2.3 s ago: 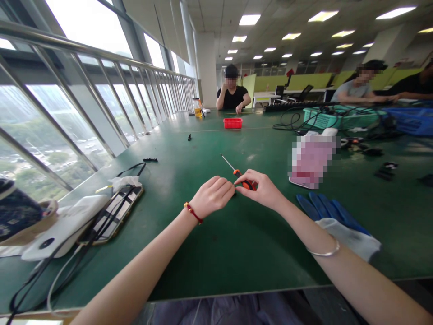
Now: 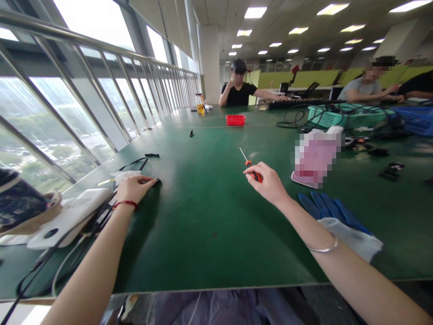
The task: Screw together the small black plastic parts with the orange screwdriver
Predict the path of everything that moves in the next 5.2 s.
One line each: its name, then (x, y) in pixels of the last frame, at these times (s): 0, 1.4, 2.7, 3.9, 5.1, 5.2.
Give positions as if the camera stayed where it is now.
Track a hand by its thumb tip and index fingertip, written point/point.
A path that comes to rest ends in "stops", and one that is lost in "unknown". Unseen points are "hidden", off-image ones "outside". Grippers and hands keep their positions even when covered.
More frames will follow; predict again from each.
orange and black screwdriver: (251, 168) (253, 166) (260, 175) (241, 160) stops
small black plastic assembly: (158, 182) hidden (233, 189) (231, 186) stops
right hand: (248, 176)/(244, 176) (247, 179)/(246, 168) (258, 165)/(263, 172) (237, 149)/(241, 150) (234, 150)/(241, 155) (233, 145)/(243, 157)

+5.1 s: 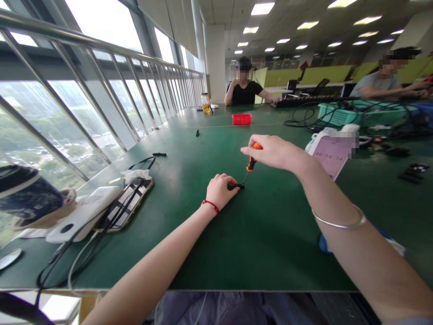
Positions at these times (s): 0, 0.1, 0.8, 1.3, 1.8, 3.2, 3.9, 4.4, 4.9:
orange and black screwdriver: (252, 162) (252, 163) (250, 162) (279, 151) (244, 158) (243, 161) stops
right hand: (244, 150)/(251, 154) (244, 144)/(253, 157) (243, 150)/(251, 156) (294, 134)/(291, 139) (241, 144)/(244, 150) (237, 148)/(241, 154) (235, 153)/(236, 149) (232, 150)/(240, 153) (235, 146)/(243, 155)

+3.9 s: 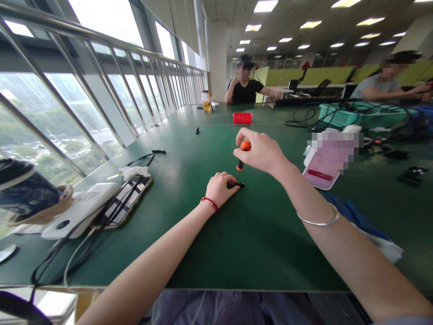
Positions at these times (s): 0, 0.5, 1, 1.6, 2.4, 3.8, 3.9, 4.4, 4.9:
right hand: (236, 151)/(238, 147) (234, 148)/(242, 152) (237, 144)/(244, 154) (238, 142)/(245, 152) (239, 149)/(242, 155) (234, 147)/(243, 154) (236, 153)/(240, 148) (231, 148)/(241, 151) (241, 141)/(243, 155)

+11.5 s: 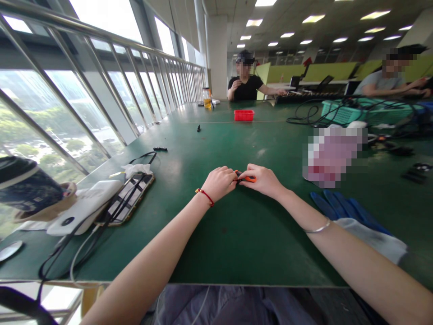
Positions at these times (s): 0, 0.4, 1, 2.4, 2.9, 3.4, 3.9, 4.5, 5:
orange and black screwdriver: (241, 175) (242, 176) (241, 174) (245, 173) (245, 172) (247, 167) (263, 164) stops
small black plastic assembly: (237, 181) (238, 181) (237, 181) (240, 180) (240, 181) (239, 182) (242, 184) (176, 171) (164, 175)
left hand: (236, 181)/(234, 183) (235, 182)/(235, 182) (235, 183)/(236, 182) (238, 178)/(236, 178) (236, 180)/(235, 179) (235, 176)/(235, 176) (241, 189)/(241, 190) (178, 169)/(174, 169) (163, 169)/(158, 169)
right hand: (241, 182)/(240, 181) (239, 183)/(239, 181) (241, 180)/(240, 180) (241, 173)/(240, 178) (243, 179)/(243, 178) (246, 172)/(244, 172) (260, 169)/(258, 170) stops

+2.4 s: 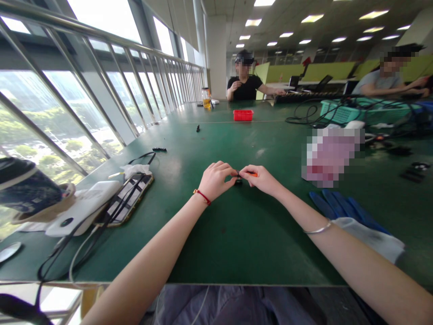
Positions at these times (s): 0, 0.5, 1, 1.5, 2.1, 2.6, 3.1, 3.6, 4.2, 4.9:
orange and black screwdriver: (244, 173) (243, 172) (246, 167) (261, 164) stops
small black plastic assembly: (239, 180) (239, 181) (238, 182) (240, 184) (175, 171) (163, 175) stops
left hand: (236, 178)/(235, 178) (234, 180)/(233, 179) (233, 177)/(234, 176) (240, 189)/(240, 190) (176, 170)/(173, 170) (162, 170)/(157, 170) (164, 171)/(158, 172) (164, 171)/(157, 171) (164, 173)/(157, 173) (166, 175)/(159, 173)
right hand: (239, 173)/(238, 178) (241, 179)/(241, 178) (245, 172)/(243, 172) (259, 169)/(257, 169) stops

